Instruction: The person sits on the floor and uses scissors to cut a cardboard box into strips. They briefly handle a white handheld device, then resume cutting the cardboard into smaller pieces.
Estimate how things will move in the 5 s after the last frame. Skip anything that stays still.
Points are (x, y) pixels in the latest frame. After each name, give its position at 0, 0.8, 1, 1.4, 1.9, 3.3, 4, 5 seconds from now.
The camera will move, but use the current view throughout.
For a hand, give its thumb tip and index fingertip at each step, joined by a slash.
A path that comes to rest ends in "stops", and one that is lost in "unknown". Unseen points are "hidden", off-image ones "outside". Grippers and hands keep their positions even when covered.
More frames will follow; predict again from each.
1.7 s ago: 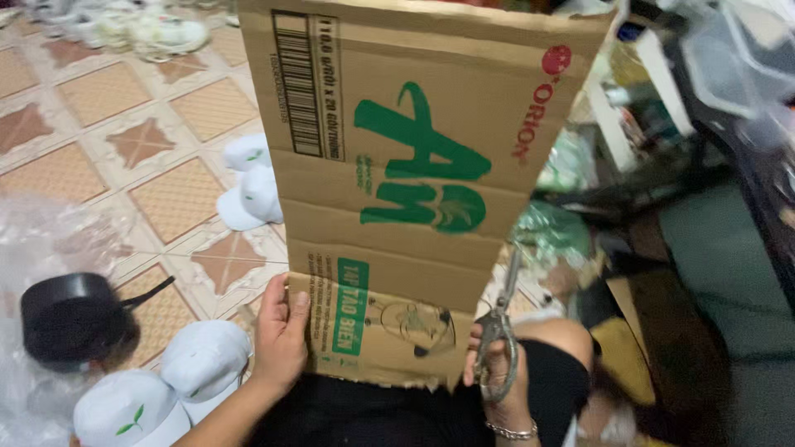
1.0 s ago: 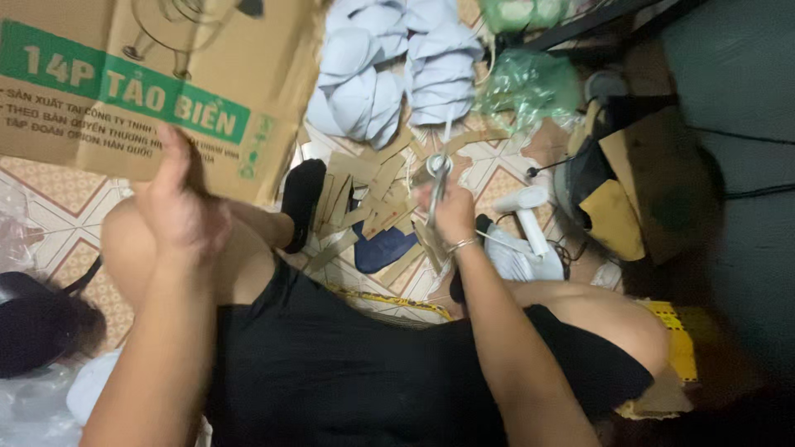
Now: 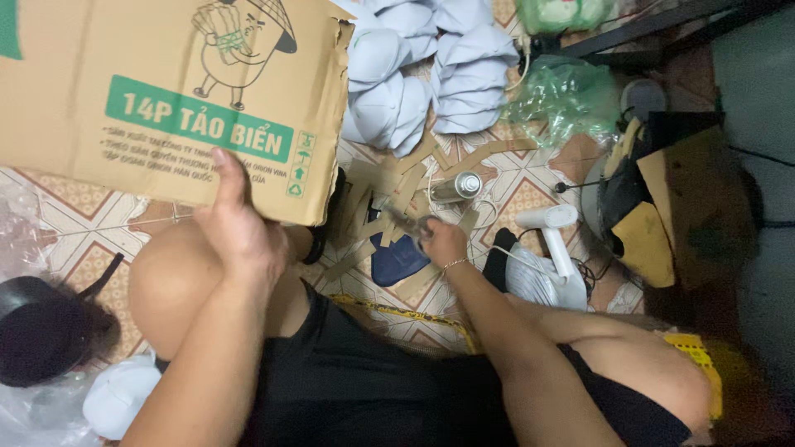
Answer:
metal scissors: (407, 223) (484, 242) (434, 209) (411, 280) (470, 251) outside outside outside
large printed cardboard sheet: (155, 99) (132, 114) (183, 132) (207, 116) (150, 127) (317, 303) (417, 284) (389, 310)
narrow cardboard strip with red print: hidden (443, 236) (406, 221) (406, 221) hidden hidden hidden hidden
narrow plain cardboard strip: hidden hidden hidden hidden (429, 233) (538, 417) (545, 437) hidden
left hand: (218, 148)/(221, 128) (239, 162)/(242, 123) (238, 163)/(245, 135) (225, 141)/(230, 125) (249, 196)/(261, 163) (485, 439)/(480, 405) outside/(459, 411) outside/(370, 408)
right hand: (422, 236)/(426, 229) (446, 245)/(466, 240) (423, 233)/(436, 226) (421, 284)/(422, 273) (434, 252)/(455, 262) (524, 446)/outside (513, 440)/outside outside

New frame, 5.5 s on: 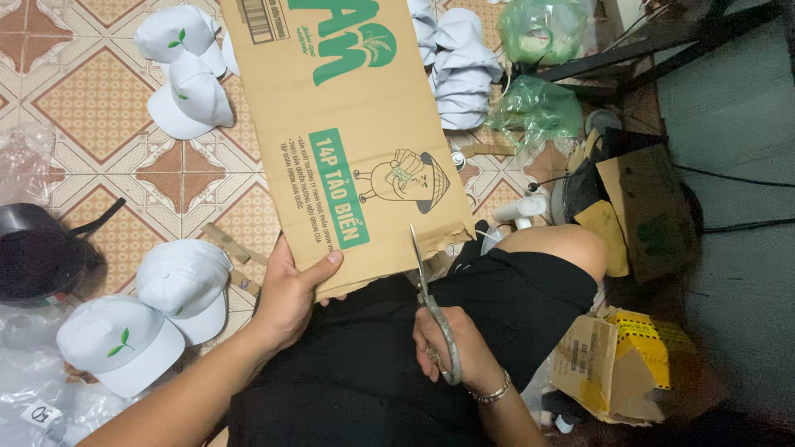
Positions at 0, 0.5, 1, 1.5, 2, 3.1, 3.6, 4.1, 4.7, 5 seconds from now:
metal scissors: (429, 302) (428, 300) (430, 300) (428, 294) (430, 286) (432, 260) (430, 249) (448, 227) (454, 201) (452, 191)
large printed cardboard sheet: (345, 130) (357, 143) (366, 148) (379, 161) (389, 180) (387, 196) (385, 197) (393, 199) (387, 198) (383, 200)
left hand: (339, 254)/(331, 232) (343, 265)/(336, 243) (344, 283)/(337, 260) (342, 295)/(337, 271) (339, 313)/(337, 292) (337, 338)/(334, 310) (334, 346)/(326, 311) (326, 357)/(333, 312) (321, 356)/(331, 306) (320, 360)/(327, 307)
right hand: (420, 310)/(420, 346) (420, 305)/(416, 344) (428, 299)/(417, 343) (434, 289)/(410, 334) (423, 282)/(399, 330) (426, 257)/(393, 272) (422, 246)/(410, 282) (445, 225)/(413, 256) (448, 201)/(421, 246) (448, 184)/(412, 206)

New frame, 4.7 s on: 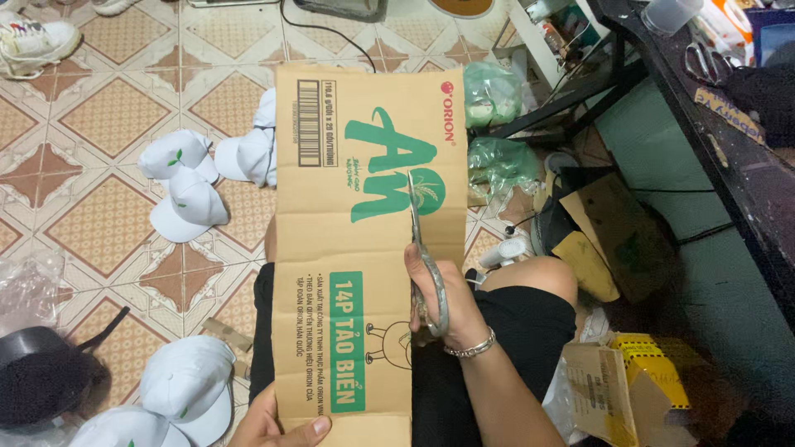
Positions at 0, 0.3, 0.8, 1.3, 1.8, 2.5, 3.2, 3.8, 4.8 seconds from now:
metal scissors: (420, 248) (418, 240) (423, 219) (430, 187) (421, 163) (416, 133) (473, 223) (454, 286) (529, 278)
large printed cardboard sheet: (366, 255) (364, 257) (364, 259) (362, 262) (351, 252) (337, 252) (119, 219) (216, 301) (194, 319)
wide cardboard strip: hidden hidden hidden hidden hidden hidden (431, 180) (423, 275) (510, 202)
left hand: (321, 419)/(328, 366) (321, 424)/(324, 368) (325, 424)/(327, 375) (322, 416)/(322, 373) (314, 409)/(314, 371) (311, 396)/(310, 366) (230, 343)/(223, 325) (251, 317)/(246, 310) (202, 329)/(199, 334)
right hand: (413, 249)/(400, 293) (410, 234)/(386, 259) (414, 206)/(407, 255) (422, 174)/(397, 197) (408, 146)/(388, 176) (410, 110)/(387, 154) (457, 220)/(461, 248) (422, 287)/(430, 281) (491, 267)/(488, 272)

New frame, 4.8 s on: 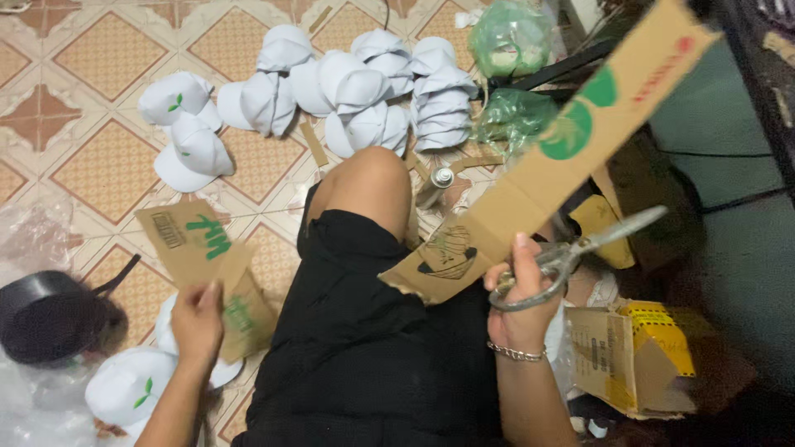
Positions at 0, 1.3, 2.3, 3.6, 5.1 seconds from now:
metal scissors: (565, 255) (427, 232) (419, 236) (385, 299) (380, 298)
large printed cardboard sheet: (209, 273) (183, 243) stops
narrow plain cardboard strip: hidden (358, 255) (338, 263) (287, 262) (283, 267)
wide cardboard strip: (553, 168) (413, 185) (398, 214) (370, 233) (367, 234)
left hand: (217, 284)/(215, 288) (291, 252)/(317, 236) (327, 277)/(327, 259) (274, 269)/(275, 254) (270, 277)/(271, 261)
right hand: (523, 240)/(519, 244) (386, 232)/(401, 236) (373, 242)/(392, 258) (380, 302)/(392, 337) (369, 305)/(395, 341)

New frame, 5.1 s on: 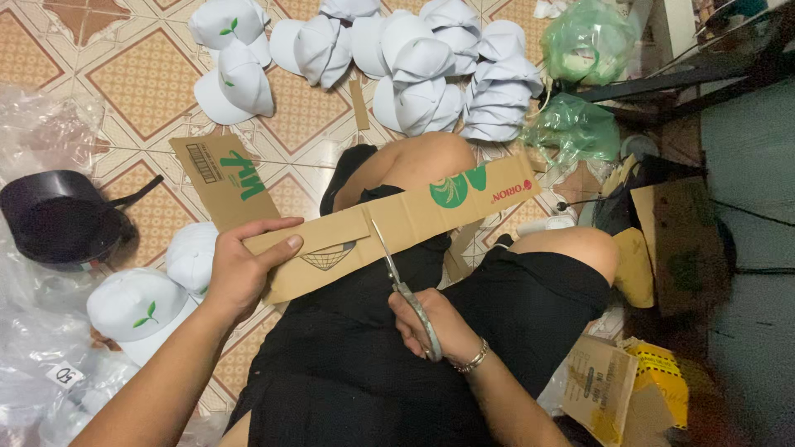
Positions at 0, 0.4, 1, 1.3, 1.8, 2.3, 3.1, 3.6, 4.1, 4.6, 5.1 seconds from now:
metal scissors: (402, 289) (398, 282) (387, 276) (384, 275) (376, 298) (421, 295) (594, 225) (680, 247) (598, 244) (616, 265) (625, 306)
narrow plain cardboard strip: (313, 235) (311, 241) (303, 240) (301, 246) (255, 254) (269, 215) (332, 205) (384, 213) (401, 235) (394, 227) hidden
wide cardboard strip: (404, 221) (401, 230) (392, 230) (395, 235) (431, 226) (464, 219) (514, 207) (476, 276) (450, 266) (461, 271) (463, 261)
cardboard piece with hat drawing: hidden hidden hidden hidden (269, 282) (299, 241) (364, 230) (435, 248) (457, 265) (456, 257) (470, 332)
left hand: (298, 242)/(301, 226) (297, 249)/(301, 234) (287, 248)/(290, 234) (283, 253)/(288, 238) (236, 252)/(246, 227) (246, 234)/(262, 221) (314, 223)/(327, 221) (367, 226)/(375, 219) (381, 245)/(389, 225) (381, 251)/(386, 230) (398, 268)/(399, 274)
right hand: (391, 294)/(408, 335) (400, 272)/(394, 322) (384, 271)/(388, 324) (381, 269)/(384, 322) (366, 309)/(395, 342) (399, 326)/(409, 324) (567, 204)/(580, 234) (600, 240)/(631, 262) (547, 239)/(568, 257) (562, 259)/(583, 277) (566, 282)/(581, 304)

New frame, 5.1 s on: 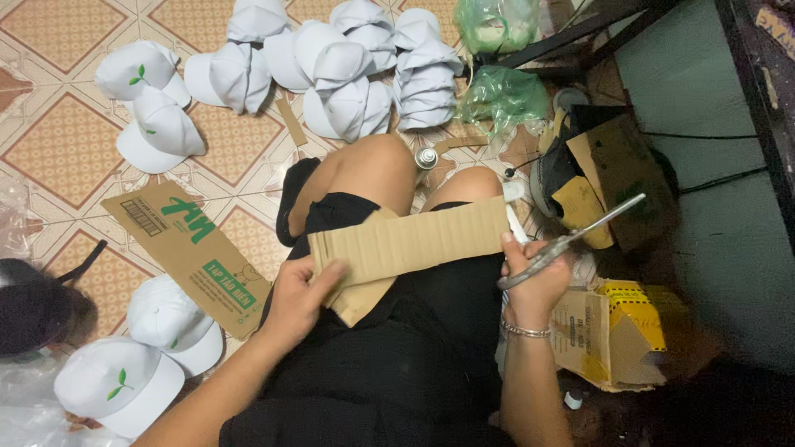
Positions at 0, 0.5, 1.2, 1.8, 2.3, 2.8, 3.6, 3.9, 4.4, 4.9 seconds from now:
metal scissors: (562, 243) (461, 326) (431, 306) (419, 303) (415, 302) (419, 302) (445, 284) (460, 286) (457, 285) (476, 271)
narrow plain cardboard strip: hidden hidden hidden hidden hidden hidden (307, 299) (265, 262) (184, 192) (184, 192)
wide cardboard strip: (410, 242) (392, 225) (404, 242) (398, 252) (351, 276) (328, 263) (371, 295) (384, 292) (372, 290) (309, 209)
left hand: (344, 266)/(349, 271) (326, 249)/(339, 255) (346, 271)/(354, 272) (336, 277)/(337, 291) (333, 285)/(328, 299) (315, 279)/(317, 285) (324, 311)/(329, 279) (264, 237)/(259, 202) (353, 295)/(350, 251) (312, 245)/(326, 237)
right hand: (507, 235)/(524, 252) (469, 337)/(462, 361) (426, 313)/(427, 345) (423, 299)/(414, 343) (418, 298)/(410, 344) (401, 318)/(402, 340) (397, 296)/(422, 322) (410, 296)/(424, 313) (405, 296)/(420, 284) (438, 288)/(429, 291)

